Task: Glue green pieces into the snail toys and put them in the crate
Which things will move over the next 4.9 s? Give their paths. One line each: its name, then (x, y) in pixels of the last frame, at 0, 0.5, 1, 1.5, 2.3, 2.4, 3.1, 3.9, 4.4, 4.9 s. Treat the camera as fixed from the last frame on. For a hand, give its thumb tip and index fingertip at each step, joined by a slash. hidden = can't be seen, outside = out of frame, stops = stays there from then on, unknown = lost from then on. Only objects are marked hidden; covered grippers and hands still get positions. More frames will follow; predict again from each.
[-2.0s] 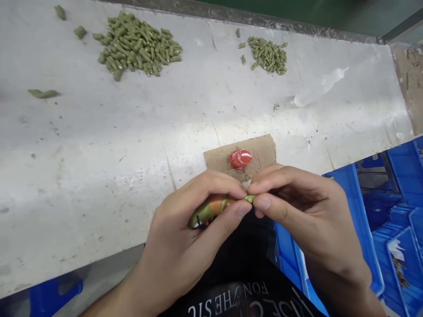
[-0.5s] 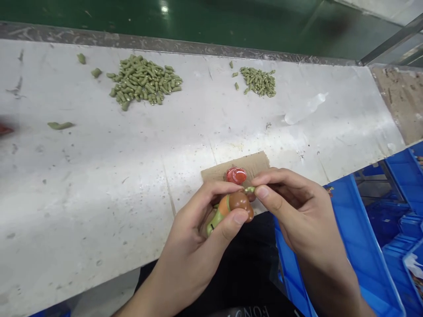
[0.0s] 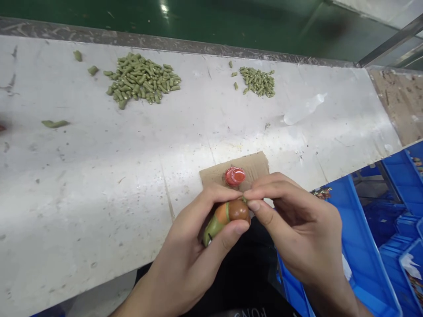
green and brown snail toy: (227, 217) (201, 205) (187, 212) (180, 188) (209, 197) (212, 198) (223, 199) (226, 227) (271, 252) (325, 213)
small green plastic piece: (245, 200) (206, 180) (192, 187) (181, 153) (205, 173) (211, 173) (223, 176) (234, 210) hidden hidden
small green plastic piece: hidden hidden hidden (225, 174) (244, 172) (243, 173) (247, 185) (243, 207) hidden hidden
left hand: (243, 212)/(250, 203) (191, 187)/(201, 192) (173, 190)/(186, 199) (211, 172)/(200, 173) (225, 196)/(222, 196) (231, 198)/(225, 195) (245, 202)/(241, 192) (250, 228)/(240, 218) unknown
right hand: (250, 197)/(244, 201) (262, 112)/(252, 104) (249, 94)/(240, 98) (231, 172)/(227, 176) (250, 172)/(242, 177) (249, 174)/(240, 178) (250, 181)/(249, 182) (251, 209)/(245, 218) (303, 267)/(287, 244) (322, 214)/(323, 209)

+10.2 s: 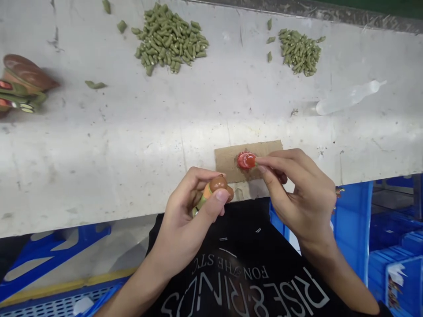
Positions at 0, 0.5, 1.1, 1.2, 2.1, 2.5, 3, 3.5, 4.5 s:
green and brown snail toy: (213, 193) (228, 190) (248, 191) (248, 189) (227, 168) (223, 179) (226, 176) (226, 180) (232, 180)
small green plastic piece: (256, 164) (260, 166) (268, 171) (267, 171) (232, 144) (229, 159) (230, 147) (231, 156) (235, 159)
small green plastic piece: hidden hidden hidden hidden hidden hidden (267, 179) (258, 181) (259, 170)
left hand: (226, 184)/(223, 184) (246, 188)/(241, 179) (266, 190)/(261, 177) (266, 190)/(262, 177) (228, 152)/(230, 161) (234, 171)/(225, 172) (254, 171)/(236, 168) (249, 178)/(232, 170) (245, 183)/(249, 174)
right hand: (264, 165)/(252, 164) (267, 163)/(258, 162) (266, 168)/(274, 165) (264, 169)/(272, 166) (307, 74)/(300, 52) (269, 61)/(258, 62) (263, 185)/(271, 184) (259, 178)/(258, 177) (261, 168)/(260, 166)

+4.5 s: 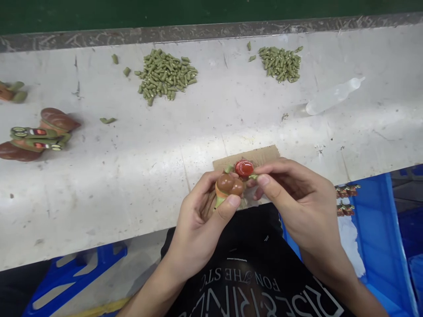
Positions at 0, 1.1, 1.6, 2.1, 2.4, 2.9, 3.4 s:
green and brown snail toy: (228, 190) (233, 207) (267, 222) (312, 221) (365, 207) (357, 203) (351, 204)
small green plastic piece: (229, 170) (240, 193) (275, 200) hidden hidden hidden hidden
small green plastic piece: (253, 177) (248, 191) (284, 215) hidden hidden hidden hidden
left hand: (240, 192)/(243, 182) (239, 211)/(247, 196) (279, 224)/(273, 214) (311, 229)/(299, 205) (286, 222)/(280, 207) (284, 222)/(277, 211) (278, 224)/(274, 214)
right hand: (255, 175)/(252, 173) (252, 195)/(247, 198) (307, 237)/(314, 211) (319, 223)/(314, 213) (364, 197)/(367, 201) (354, 197)/(360, 201) (356, 201)/(363, 204)

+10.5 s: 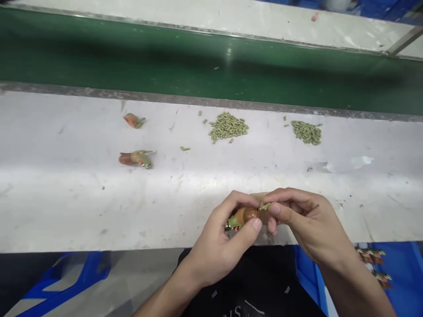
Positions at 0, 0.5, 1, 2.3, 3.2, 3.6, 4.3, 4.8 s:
green and brown snail toy: (242, 218) (259, 222) (268, 222) (278, 232) (265, 230) (255, 208) (273, 217) (261, 218)
small green plastic piece: (265, 207) (290, 205) (294, 205) (288, 219) (269, 217) (257, 189) (277, 198) (263, 199)
small green plastic piece: hidden hidden hidden hidden hidden (295, 170) (307, 227) (292, 223)
left hand: (260, 216)/(262, 213) (266, 218)/(268, 216) (272, 220)/(278, 215) (280, 231)/(294, 223) (273, 227)/(263, 224) (277, 208)/(264, 206) (298, 220)/(281, 215) (280, 220)/(267, 213)
right hand: (263, 207)/(262, 204) (297, 205)/(291, 204) (296, 204)/(294, 205) (286, 218)/(287, 218) (296, 135)/(292, 135) (293, 165)/(291, 169) (294, 230)/(301, 223) (291, 219)/(291, 217)

